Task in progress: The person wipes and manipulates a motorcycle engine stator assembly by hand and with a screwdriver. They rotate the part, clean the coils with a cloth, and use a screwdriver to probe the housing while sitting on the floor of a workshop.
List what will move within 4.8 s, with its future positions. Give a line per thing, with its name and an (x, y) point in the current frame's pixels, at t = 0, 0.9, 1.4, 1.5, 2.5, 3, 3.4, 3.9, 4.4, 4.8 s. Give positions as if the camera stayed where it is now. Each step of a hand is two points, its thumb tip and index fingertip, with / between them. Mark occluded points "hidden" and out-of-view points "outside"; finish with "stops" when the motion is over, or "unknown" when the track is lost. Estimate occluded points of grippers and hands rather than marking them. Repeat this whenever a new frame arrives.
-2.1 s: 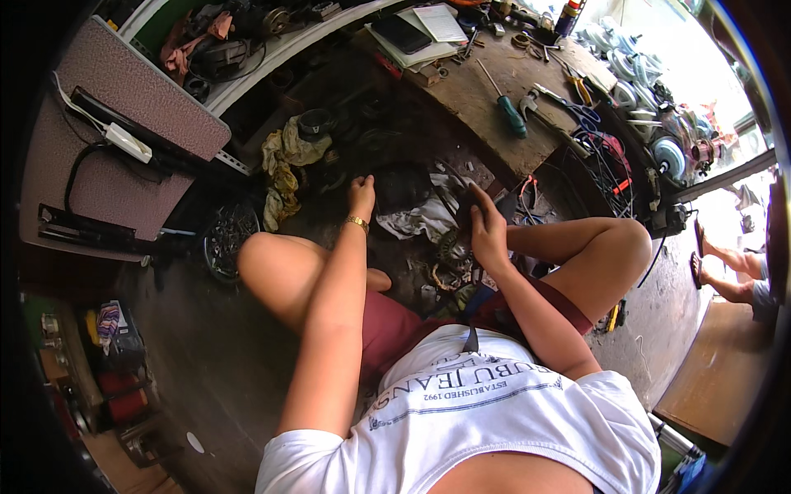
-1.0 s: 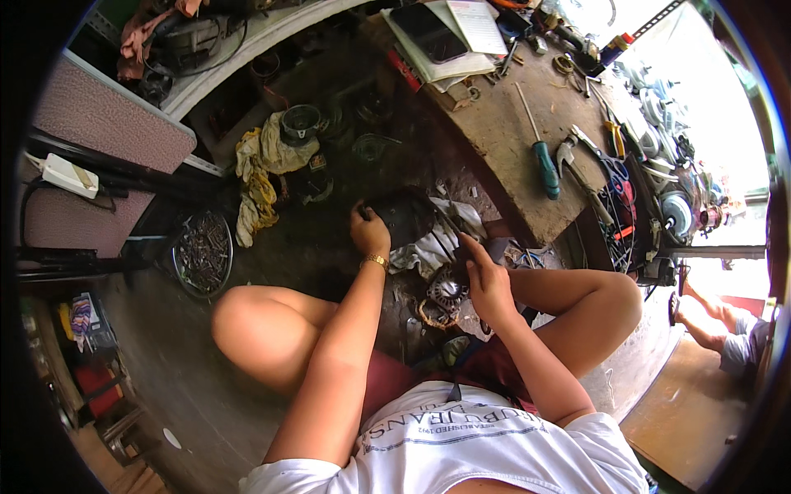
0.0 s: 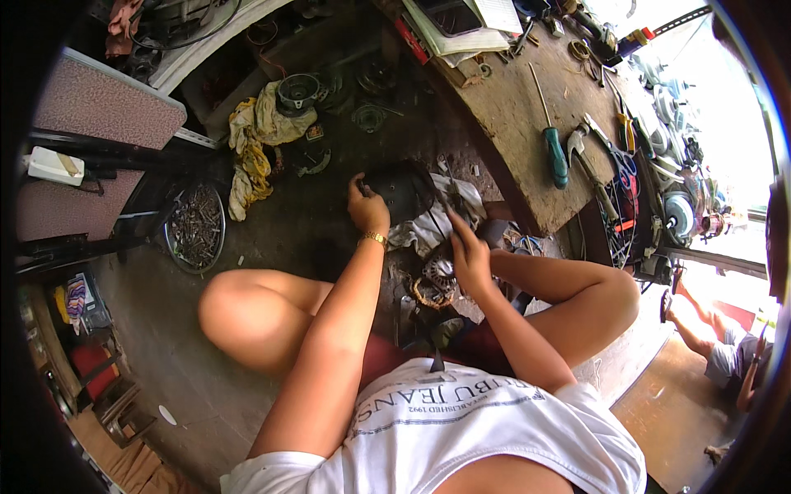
black rounded motor housing: (400, 193) (399, 175) (392, 174) (398, 174) (401, 173) (400, 167) (398, 191) (441, 241) (580, 243) (581, 222)
hacksaw with cloth-wrapped handle: (441, 217) (445, 210) (451, 213) (447, 201) (441, 189) (443, 180) (429, 161) (477, 155) (478, 202) (480, 205)
left hand: (370, 185)/(364, 172) (366, 189)/(359, 173) (370, 192)/(364, 177) (374, 191)/(368, 174) (374, 186)/(366, 168) (374, 175)/(366, 160) (362, 156)/(351, 150) (350, 167)/(342, 156) (343, 169)/(334, 160) (343, 164)/(336, 158)
right hand: (457, 232)/(456, 207) (459, 223)/(452, 202) (471, 240)/(465, 218) (460, 227)/(455, 208) (452, 205)/(451, 188) (446, 194)/(443, 176) (427, 159)/(426, 140) (472, 174)/(476, 140) (481, 214)/(483, 190) (479, 216)/(481, 191)

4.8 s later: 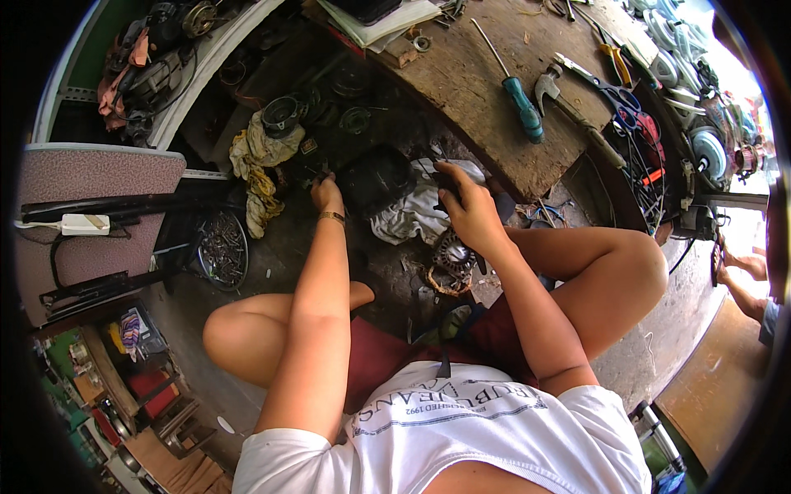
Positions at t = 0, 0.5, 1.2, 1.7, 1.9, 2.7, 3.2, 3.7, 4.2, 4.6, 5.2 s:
black rounded motor housing: (373, 179) (368, 171) (365, 177) (363, 175) (359, 177) (350, 180) (345, 196) stops
hacksaw with cloth-wrapped handle: (442, 183) (429, 180) (421, 177) (415, 183) (414, 182) (437, 176) (350, 319) (265, 463) (494, 186) (403, 206) (381, 184)
left hand: (330, 174)/(325, 170) (364, 193)/(363, 196) (374, 210)/(364, 209) (340, 212)/(347, 215) (336, 215)/(341, 217) (312, 191)/(312, 166) (321, 198)/(299, 187) (305, 236)/(295, 224) (325, 221)/(322, 210) (315, 210)/(312, 196) (326, 172)/(316, 171)
right hand: (443, 194)/(441, 168) (438, 188)/(436, 163) (437, 192)/(436, 166) (431, 213)/(429, 182) (432, 215)/(429, 185) (454, 202)/(453, 180) (413, 378)/(376, 342) (307, 493)/(267, 482) (574, 306)/(589, 206) (426, 211)/(425, 172) (398, 197)/(394, 174)

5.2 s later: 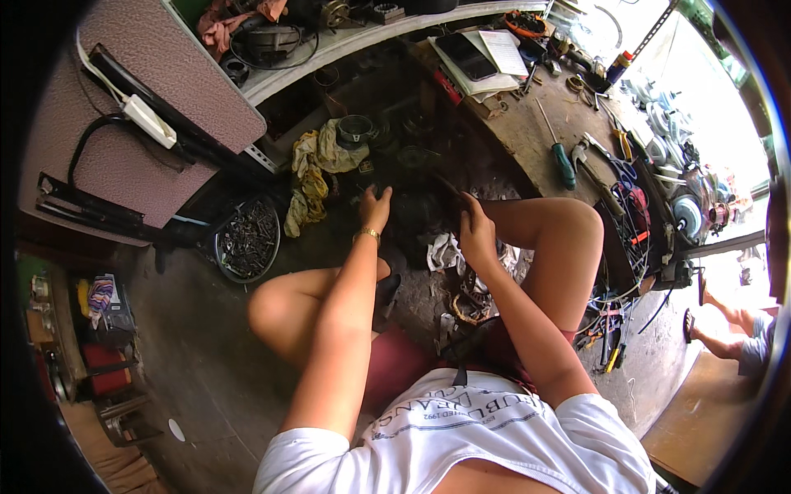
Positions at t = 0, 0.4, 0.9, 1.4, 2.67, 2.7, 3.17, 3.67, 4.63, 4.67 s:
hacksaw with cloth-wrapped handle: (454, 200) (440, 197) (442, 210) (437, 196) (436, 197) (435, 181) (431, 177) (430, 194) (435, 196) (432, 185)
left hand: (386, 189)/(372, 187) (382, 187)/(382, 189) (380, 193)/(380, 194) (385, 200)/(387, 195) (382, 198)/(383, 186) (382, 197)/(383, 186) (382, 194)/(382, 184) (375, 199)/(375, 190) (382, 197)/(380, 187) (384, 196)/(383, 186)
right hand: (466, 213)/(465, 195) (448, 216)/(447, 199) (458, 221)/(451, 197) (451, 214)/(447, 192) (449, 219)/(441, 197) (445, 210)/(437, 189) (438, 191)/(434, 171) (445, 213)/(440, 192) (450, 208)/(444, 189) (445, 202)/(441, 185)

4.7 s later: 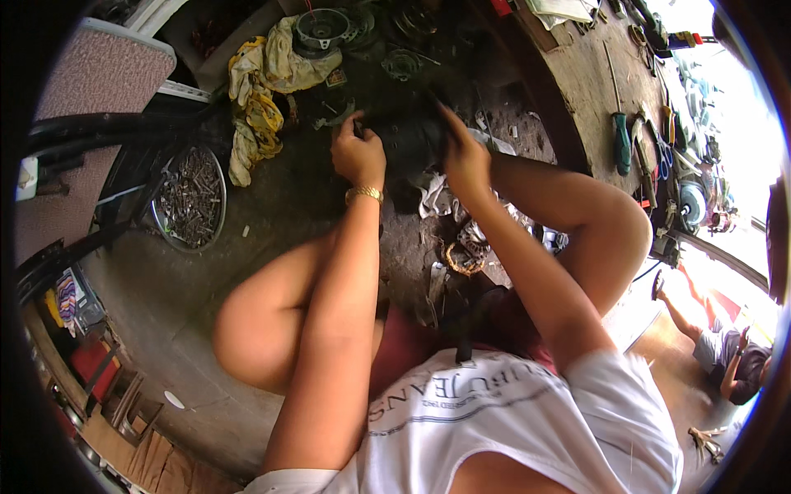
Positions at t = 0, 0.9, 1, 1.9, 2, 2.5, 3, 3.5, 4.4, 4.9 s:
black rounded motor housing: (408, 142) (405, 137) (394, 137) (391, 136) (388, 138) (391, 139) (391, 131) (398, 132) (401, 140) (393, 142)
hacksaw with cloth-wrapped handle: (436, 121) (438, 112) (453, 151) (435, 110) (421, 112) (422, 105) (415, 97) (436, 116) (444, 157) (456, 171)
left hand: (364, 130)/(362, 115) (359, 124)/(360, 112) (342, 126)/(342, 114) (362, 138)/(342, 116) (360, 139)/(340, 117) (354, 132)/(336, 112) (352, 113)/(346, 117) (351, 115)/(346, 115) (351, 131)/(345, 120) (344, 137)/(338, 124)
right hand: (454, 148)/(450, 122) (455, 134)/(446, 104) (482, 186)/(469, 151) (431, 129)/(433, 102) (426, 135)/(427, 108) (428, 117)/(429, 96) (421, 112)/(420, 88) (452, 132)/(445, 110) (467, 162)/(459, 136) (491, 207)/(479, 182)

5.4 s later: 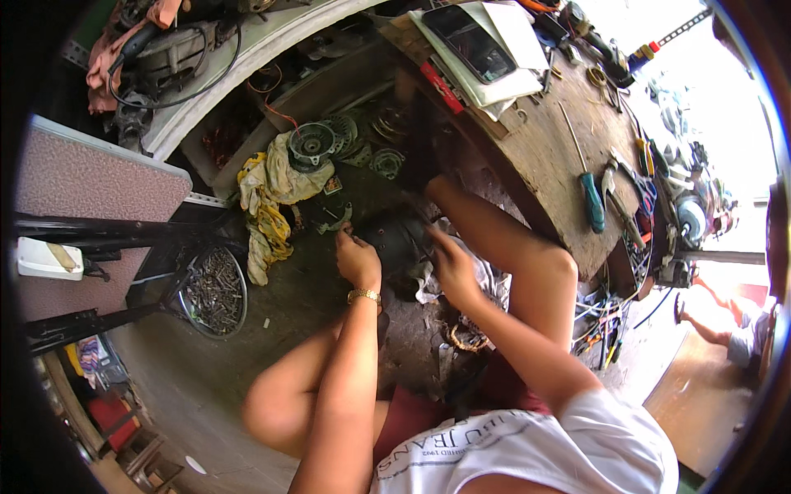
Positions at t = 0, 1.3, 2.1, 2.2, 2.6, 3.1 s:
black rounded motor housing: (398, 240) (394, 236) (379, 241) (383, 239) (384, 239) (393, 231)
hacksaw with cloth-wrapped handle: (423, 235) (423, 238) (426, 260) (439, 269) (430, 256) (406, 205)
left hand: (354, 237)/(347, 225) (347, 232)/(339, 219) (339, 241)/(333, 228) (341, 239)/(335, 227) (345, 240)/(339, 225) (354, 228)/(348, 214)
right hand: (438, 252)/(432, 232) (442, 254)/(433, 232) (459, 289)/(441, 263) (468, 301)/(453, 274) (460, 282)/(447, 258) (426, 226)/(414, 200)

